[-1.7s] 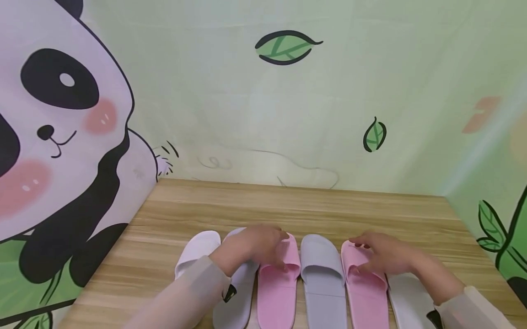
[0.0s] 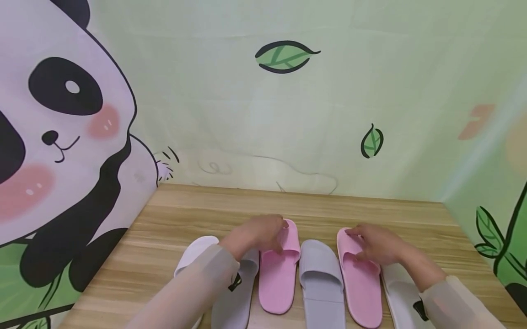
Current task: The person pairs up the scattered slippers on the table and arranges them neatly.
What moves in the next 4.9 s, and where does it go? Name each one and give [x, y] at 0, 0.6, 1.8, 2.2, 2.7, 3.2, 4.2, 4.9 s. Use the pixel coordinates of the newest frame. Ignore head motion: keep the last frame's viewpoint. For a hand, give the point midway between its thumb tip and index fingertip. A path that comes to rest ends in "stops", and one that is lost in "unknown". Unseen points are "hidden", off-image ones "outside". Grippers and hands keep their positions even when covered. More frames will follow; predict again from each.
pink slipper: [279, 265] [281, 250] [285, 225] [285, 221] stops
pink slipper: [361, 277] [356, 259] [349, 231] [346, 225] [343, 221] stops
left hand: [280, 234] [282, 223] [286, 203] [284, 201] [284, 197] [284, 198] [289, 204] [289, 221]
right hand: [339, 239] [336, 226] [329, 204] [326, 199] [325, 197] [323, 198] [326, 202] [327, 217]

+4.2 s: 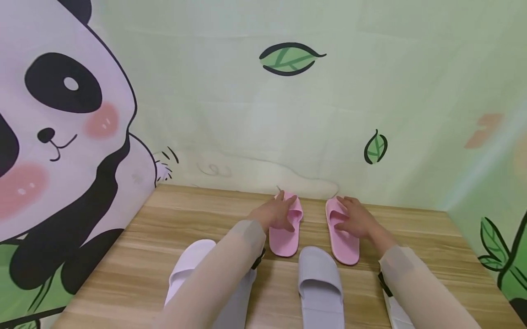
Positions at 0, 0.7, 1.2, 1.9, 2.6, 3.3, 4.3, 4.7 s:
pink slipper: [343, 230] [342, 231] [339, 230] [331, 229] [325, 230] [319, 229] stops
left hand: [289, 209] [289, 226] [289, 226] [289, 225] stops
right hand: [327, 207] [327, 223] [323, 222] [317, 223] [311, 222] [305, 221] stops

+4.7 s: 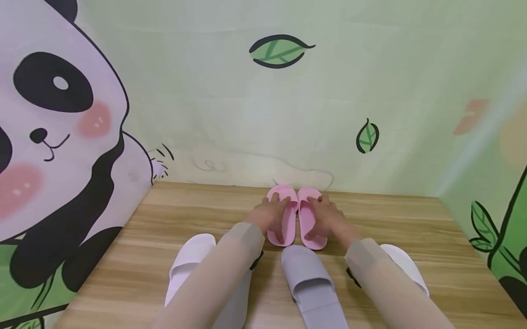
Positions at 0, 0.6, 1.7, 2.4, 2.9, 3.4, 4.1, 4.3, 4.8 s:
gray slipper: [236, 289] [236, 289] [236, 289] [233, 283] [233, 284] [232, 288] [228, 291] [227, 291] [221, 292]
gray slipper: [314, 292] [314, 292] [314, 292] [312, 290] [307, 291] [299, 292] [281, 294] [276, 294] [266, 295]
left hand: [283, 215] [277, 213] [251, 262] [252, 270] [251, 275] [250, 283] [245, 286] [243, 287] [239, 287]
right hand: [300, 211] [301, 211] [293, 268] [299, 284] [295, 285] [286, 286] [266, 286] [261, 285] [252, 285]

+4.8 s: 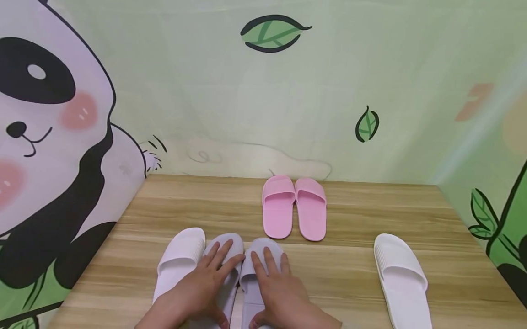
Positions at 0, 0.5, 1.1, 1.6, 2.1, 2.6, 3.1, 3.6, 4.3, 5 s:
gray slipper: [217, 285] [211, 282] [207, 280] [205, 277] [203, 275] [203, 275] [202, 274] [202, 272] [200, 267] [201, 255]
gray slipper: [262, 289] [255, 286] [250, 283] [246, 280] [245, 279] [245, 279] [245, 278] [244, 276] [241, 271] [240, 260]
left hand: [235, 280] [230, 276] [226, 270] unknown
right hand: [249, 278] [243, 275] [239, 269] [235, 263] [234, 265] [231, 268] [230, 282] [229, 278] [226, 276] [224, 265]

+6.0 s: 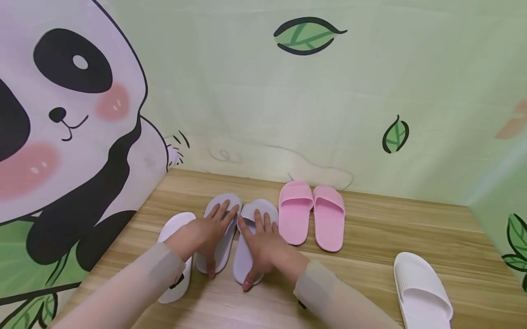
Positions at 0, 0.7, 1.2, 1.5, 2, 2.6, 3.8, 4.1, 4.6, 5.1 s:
gray slipper: [217, 233] [221, 223] [223, 216] [224, 213] stops
gray slipper: [255, 241] [257, 230] [257, 224] [258, 221] [259, 217] hidden [259, 214] stops
left hand: [228, 234] [230, 223] [231, 217] [231, 214] stops
right hand: [240, 243] [242, 231] [244, 225] unknown

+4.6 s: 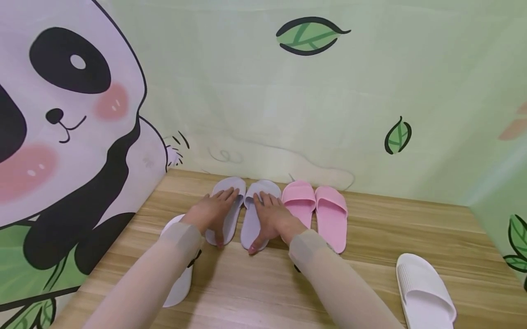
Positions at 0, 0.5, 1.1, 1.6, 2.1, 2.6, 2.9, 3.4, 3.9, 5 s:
white slipper: [175, 260] [175, 260] [175, 260] [175, 260] [175, 260] [175, 260] [175, 260] [175, 260] [177, 259] [180, 276]
left hand: [231, 212] [234, 211] [245, 201] [247, 212] [235, 229] [206, 236] [194, 239] [190, 247] [191, 248] [195, 264]
right hand: [250, 216] [249, 210] [252, 208] [264, 219] [301, 236] [350, 258] [379, 268] [398, 281] [394, 282] [392, 284]

